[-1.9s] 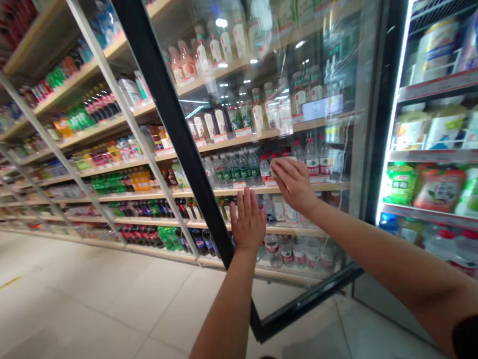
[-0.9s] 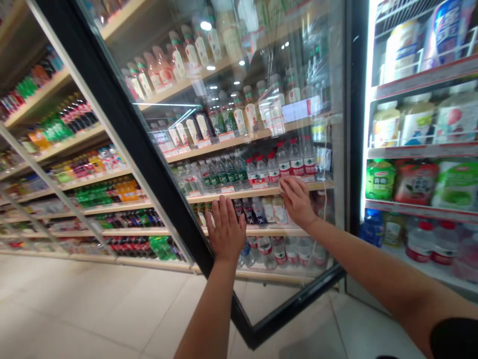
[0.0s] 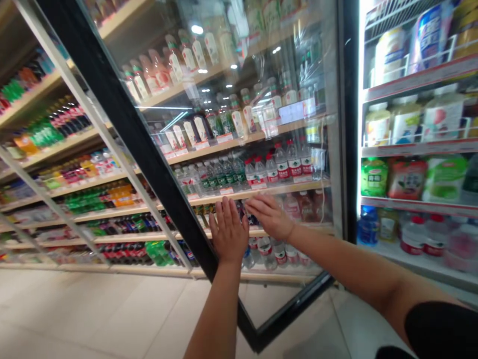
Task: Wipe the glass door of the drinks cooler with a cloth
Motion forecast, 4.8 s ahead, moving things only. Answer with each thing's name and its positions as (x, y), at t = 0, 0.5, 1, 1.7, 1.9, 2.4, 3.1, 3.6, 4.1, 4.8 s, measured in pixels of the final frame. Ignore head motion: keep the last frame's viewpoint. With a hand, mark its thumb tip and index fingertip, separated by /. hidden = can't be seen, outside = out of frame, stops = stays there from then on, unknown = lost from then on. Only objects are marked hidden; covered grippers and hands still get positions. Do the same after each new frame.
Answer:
small whitish cloth: (250, 204) (253, 203) (281, 179) (323, 165) (334, 163) (316, 137) (255, 186) (235, 172) (204, 153) (239, 163)
right hand: (254, 212)/(242, 204) (256, 209)/(244, 203) (283, 189)/(274, 181) (321, 166)/(321, 155) (333, 165)/(332, 159) (316, 143)/(315, 135) (258, 194)/(246, 185) (241, 183)/(227, 173) (212, 169)/(195, 161) (238, 182)/(225, 177)

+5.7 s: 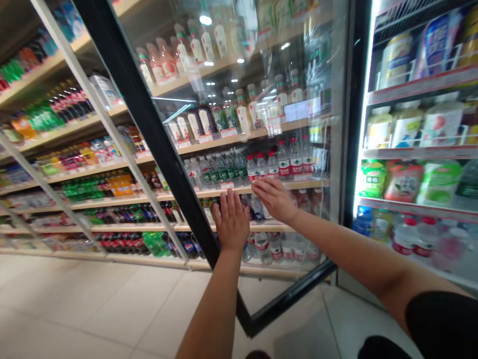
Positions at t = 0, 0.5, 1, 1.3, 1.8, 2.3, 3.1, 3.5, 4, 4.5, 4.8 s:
small whitish cloth: (256, 185) (262, 210) (259, 230) (249, 278) (264, 251) (277, 216) (319, 194) (324, 184) (338, 178) (289, 178) (275, 152)
right hand: (260, 198)/(250, 189) (262, 223)/(252, 217) (261, 239)/(251, 235) (248, 283)/(240, 283) (271, 257)/(262, 245) (279, 224)/(272, 213) (316, 200)/(319, 188) (321, 180)/(323, 168) (338, 174)/(338, 165) (293, 183)/(284, 170) (280, 167)/(272, 152)

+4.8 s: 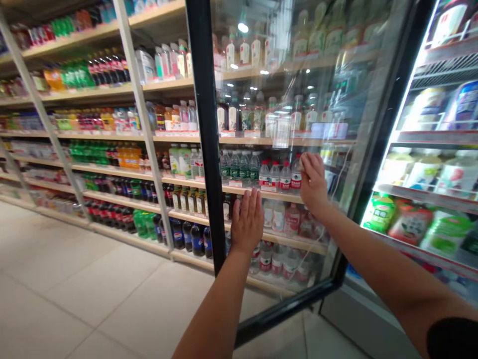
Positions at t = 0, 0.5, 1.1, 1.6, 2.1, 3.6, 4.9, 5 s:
small whitish cloth: (304, 162) (264, 159) (248, 145) (273, 189) (297, 189) (344, 206) (278, 209) (277, 210)
right hand: (305, 177)/(301, 161) (262, 168)/(247, 156) (249, 164)/(237, 154) (277, 197)/(266, 189) (299, 195)/(290, 188) (341, 208)/(343, 199) (281, 226)/(269, 213) (277, 230)/(266, 216)

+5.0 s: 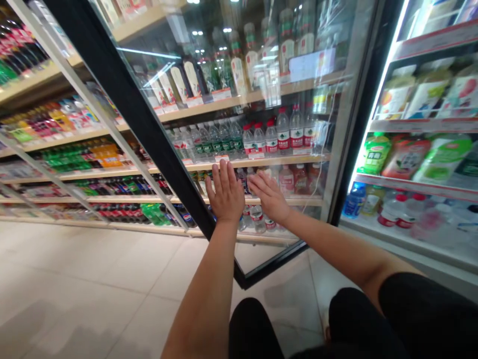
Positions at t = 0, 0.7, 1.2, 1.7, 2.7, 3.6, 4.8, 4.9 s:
small whitish cloth: (258, 177) (285, 197) (304, 188) (323, 178) (274, 180) (263, 246) (265, 267) (268, 273)
black-framed glass cooler door: (246, 80) (250, 83) (252, 80) (253, 79) (257, 85) (249, 97) (237, 113) (234, 114)
right hand: (262, 197)/(247, 187) (291, 205)/(279, 193) (304, 199)/(301, 183) (316, 180)/(321, 166) (276, 200)/(270, 185) (262, 251)/(255, 252) (271, 264)/(264, 262) (273, 268)/(266, 267)

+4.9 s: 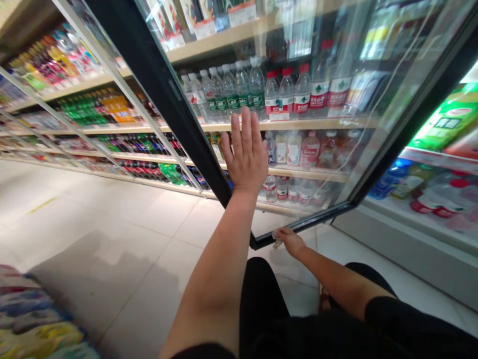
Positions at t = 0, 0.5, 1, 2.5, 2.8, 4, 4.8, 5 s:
small whitish cloth: (277, 238) (283, 145) hidden (241, 113) (231, 125) (220, 99) (242, 126) (241, 125)
black-framed glass cooler door: (269, 15) outside outside outside outside outside outside outside
left hand: (262, 148)/(254, 114) (264, 152)/(263, 125) (258, 162)/(269, 139) (246, 146)/(253, 109) (253, 152)/(255, 121) (246, 146)/(246, 109) (258, 160)/(263, 132) (258, 155)/(266, 126)
right hand: (282, 234)/(275, 233) (282, 156)/(281, 134) (284, 143)/(295, 107) (282, 142)/(292, 109) (284, 142)/(296, 109) stops

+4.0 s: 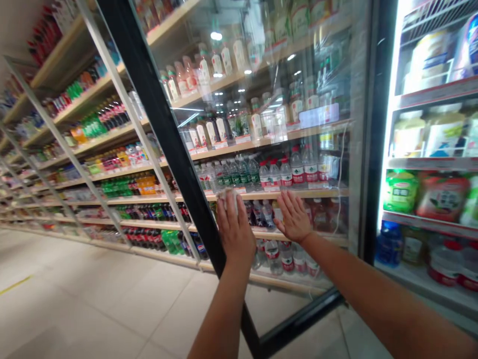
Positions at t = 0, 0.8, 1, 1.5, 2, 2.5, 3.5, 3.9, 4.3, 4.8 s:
small whitish cloth: (229, 197) (242, 212) (241, 210) (245, 210) (262, 219) (266, 220) (243, 198) (245, 200) (252, 198) (258, 224)
left hand: (245, 224)/(243, 204) (254, 235)/(254, 217) (254, 230)/(257, 212) (259, 231)/(261, 212) (262, 235)/(269, 218) (266, 235)/(275, 218) (250, 220)/(254, 201) (250, 222)/(255, 203) (257, 220)/(263, 203) (257, 242)/(248, 229)
right hand: (275, 219)/(279, 198) (275, 219)/(279, 198) (276, 219)/(279, 198) (276, 219)/(280, 198) (277, 219)/(280, 198) (276, 220)/(280, 198) (277, 218)/(277, 199) (276, 218)/(277, 199) (276, 216)/(276, 197) (269, 221)/(260, 206)

